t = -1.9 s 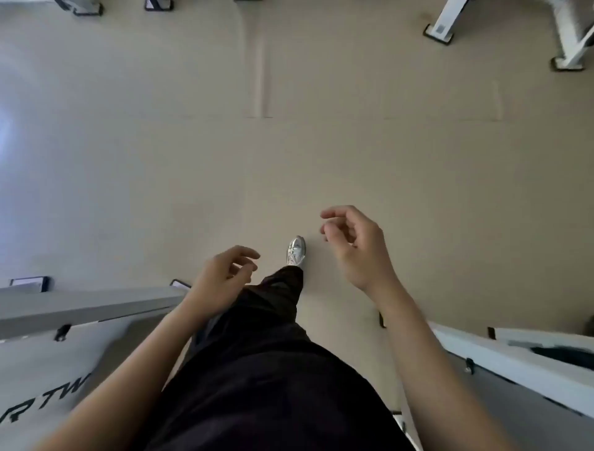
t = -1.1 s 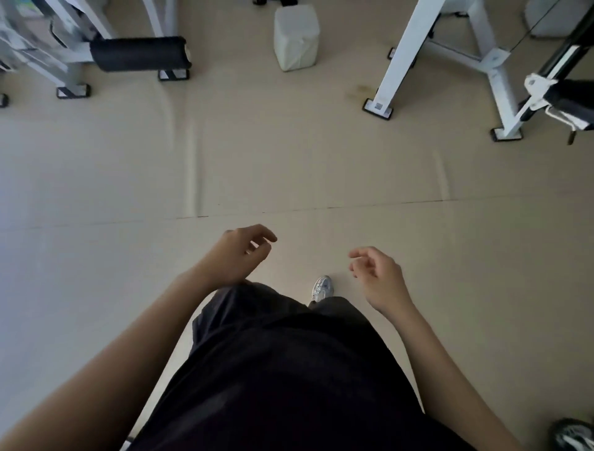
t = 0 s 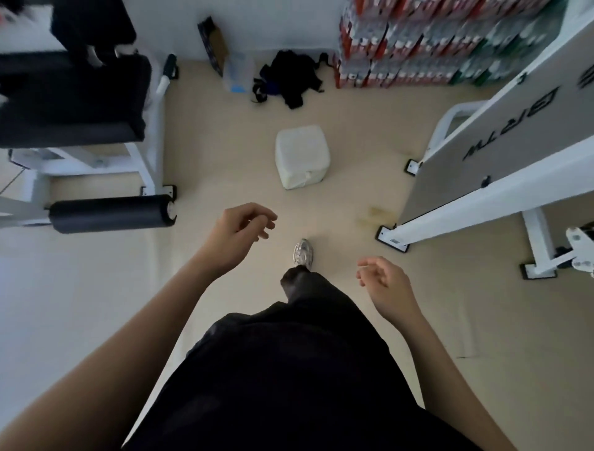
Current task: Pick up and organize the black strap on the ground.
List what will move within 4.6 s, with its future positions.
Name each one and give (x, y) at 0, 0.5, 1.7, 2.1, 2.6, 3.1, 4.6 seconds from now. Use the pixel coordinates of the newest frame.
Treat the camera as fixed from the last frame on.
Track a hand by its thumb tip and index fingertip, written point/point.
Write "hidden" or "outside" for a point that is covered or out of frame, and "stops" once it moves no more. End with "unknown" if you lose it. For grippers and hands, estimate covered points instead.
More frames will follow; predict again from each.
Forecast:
left hand: (258, 221)/(274, 223) (248, 84)/(256, 83) outside (282, 16)/(286, 17) (285, 32)/(286, 35) (279, 38)/(281, 40) (277, 73)/(280, 62)
right hand: (363, 271)/(356, 267) (304, 26)/(296, 24) outside (299, 20)/(295, 21) (300, 35)/(300, 38) (296, 47)/(297, 50) (284, 60)/(290, 75)

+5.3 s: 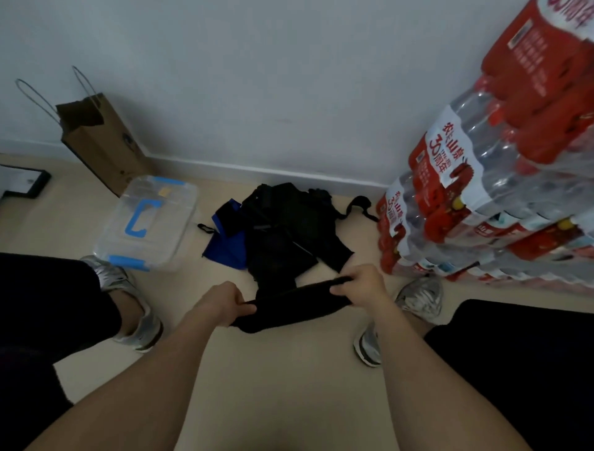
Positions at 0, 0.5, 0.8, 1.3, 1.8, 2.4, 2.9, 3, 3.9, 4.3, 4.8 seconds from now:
black wrist strap: (292, 305) (272, 331) stops
left hand: (253, 307)/(238, 315) (215, 318)/(221, 309) (264, 251)/(255, 259) (257, 253)/(259, 249) (223, 241)/(223, 248) (195, 229)/(197, 229) (214, 238)/(223, 228) (223, 257)/(227, 243) (275, 236)/(265, 221) (274, 242)/(264, 220) (229, 192)/(251, 204)
right hand: (331, 290)/(334, 282) (324, 335)/(328, 330) (288, 278)/(295, 270) (284, 246)/(281, 238) (312, 280)/(306, 283) (300, 234)/(304, 217) (329, 255)/(324, 257) (321, 269)/(322, 268) (289, 210)/(297, 204) (313, 222)/(344, 219) (232, 237)/(233, 204)

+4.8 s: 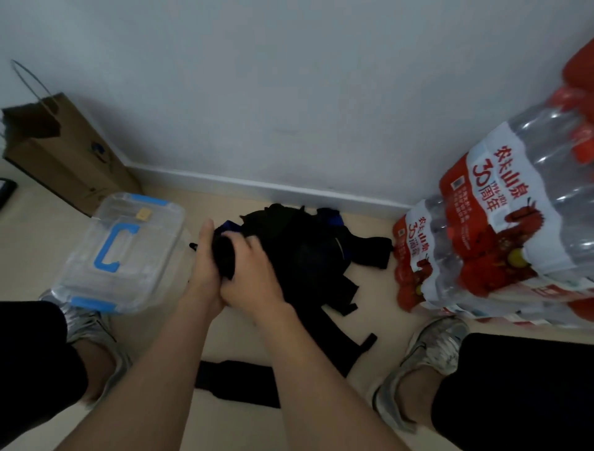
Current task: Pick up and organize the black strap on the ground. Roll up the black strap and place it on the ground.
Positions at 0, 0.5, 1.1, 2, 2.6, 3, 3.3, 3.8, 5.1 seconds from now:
black wrist strap: (251, 383) (251, 383) (251, 383) (251, 383) (251, 383) (251, 383) (251, 383) (251, 383) (247, 256)
black wrist strap: (226, 256) (249, 279) (261, 269) (241, 255) (266, 320) (297, 353) (281, 390) (281, 397) (294, 276)
left hand: (218, 224)/(247, 235) (234, 267)/(239, 269) (256, 282)/(245, 267) (220, 232)/(231, 227) (235, 320)/(244, 293) (265, 393)/(247, 406) (242, 386)/(231, 383) (221, 387)/(218, 367) (241, 306)/(243, 298)
right hand: (222, 280)/(224, 237) (267, 287)/(267, 281) (278, 271)/(279, 282) (251, 277)/(249, 274) (297, 327)/(312, 322) (337, 300)/(329, 304) (318, 401)/(329, 384) (306, 442)/(318, 443) (278, 223)/(274, 246)

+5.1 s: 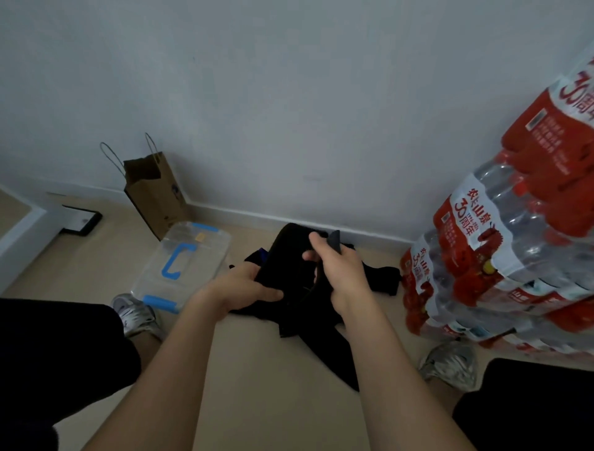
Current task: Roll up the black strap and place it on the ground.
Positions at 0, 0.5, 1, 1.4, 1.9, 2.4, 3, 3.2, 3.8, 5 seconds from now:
black wrist strap: (286, 260) (272, 234) (279, 206) (280, 205) (301, 225) (322, 222) (298, 239) (286, 255) (289, 257) (294, 242)
black wrist strap: (320, 274) (307, 262) (288, 244) (288, 252) (298, 263) (262, 276) (264, 318) (267, 339) (278, 362) (278, 343)
left hand: (281, 295)/(282, 291) (270, 239)/(279, 226) (268, 215)/(285, 209) (281, 210)/(292, 205) (270, 247)/(313, 201) (268, 224)/(277, 228) (285, 292)/(275, 303) (280, 330)/(269, 331) (282, 225)/(291, 231) (287, 227)/(289, 227)
right hand: (310, 234)/(307, 252) (311, 226)/(296, 226) (293, 220)/(302, 214) (289, 216)/(286, 233) (311, 214)/(304, 233) (328, 219)/(320, 222) (302, 232)/(303, 206) (293, 230)/(293, 226) (292, 235)/(288, 241) (298, 224)/(302, 212)

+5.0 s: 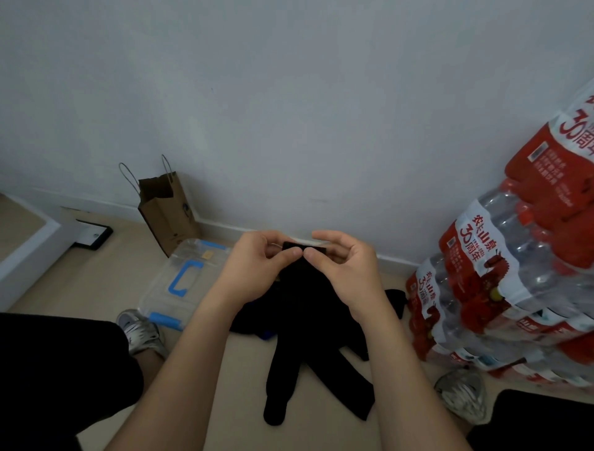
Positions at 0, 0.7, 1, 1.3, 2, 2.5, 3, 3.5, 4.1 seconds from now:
black wrist strap: (303, 265) (299, 261) (299, 260) (296, 258) (300, 257) (298, 252) (300, 251) (302, 247) (300, 244)
black wrist strap: (284, 367) (281, 357) (275, 353) (283, 351) (293, 343) (300, 334) (302, 330) (285, 330) (294, 324)
left hand: (296, 250)/(297, 250) (293, 245)/(299, 243) (294, 244)/(295, 246) (297, 254)/(299, 239) (296, 242)/(304, 248) (296, 236)/(303, 240) (292, 235)/(301, 244) (289, 221)/(304, 233) (291, 222)/(300, 237)
right hand: (307, 247)/(310, 235) (310, 243)/(308, 237) (305, 248)/(308, 243) (310, 242)/(307, 236) (310, 243)/(312, 237) (311, 239)/(309, 229) (318, 231)/(304, 233) (312, 237)/(306, 232) (308, 234)/(307, 224)

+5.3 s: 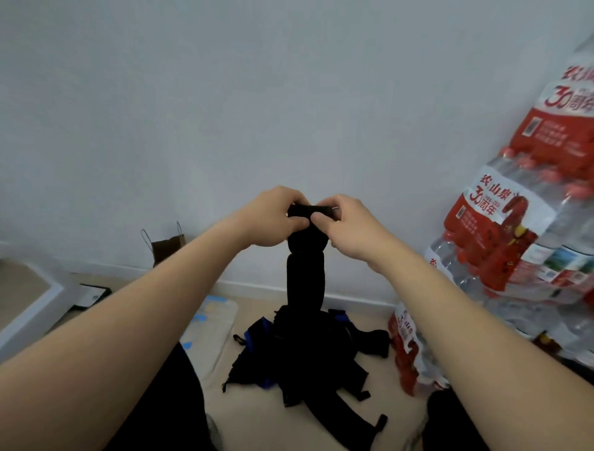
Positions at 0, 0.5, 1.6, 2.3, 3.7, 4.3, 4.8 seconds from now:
black wrist strap: (309, 216) (328, 179) (289, 162) (307, 173) (301, 178) (304, 175) (293, 177)
black wrist strap: (306, 277) (318, 230) (292, 209) (306, 217) (305, 218) (309, 215) (313, 214)
left hand: (300, 219)/(307, 217) (327, 181)/(331, 177) (299, 161)/(296, 161) (303, 181)/(313, 179) (300, 176)/(304, 177) (306, 174)/(304, 180) (299, 179)/(300, 173)
right hand: (315, 212)/(315, 208) (339, 175)/(337, 181) (298, 158)/(297, 161) (312, 180)/(319, 173) (312, 167)/(302, 182) (310, 181)/(308, 172) (310, 178)/(301, 182)

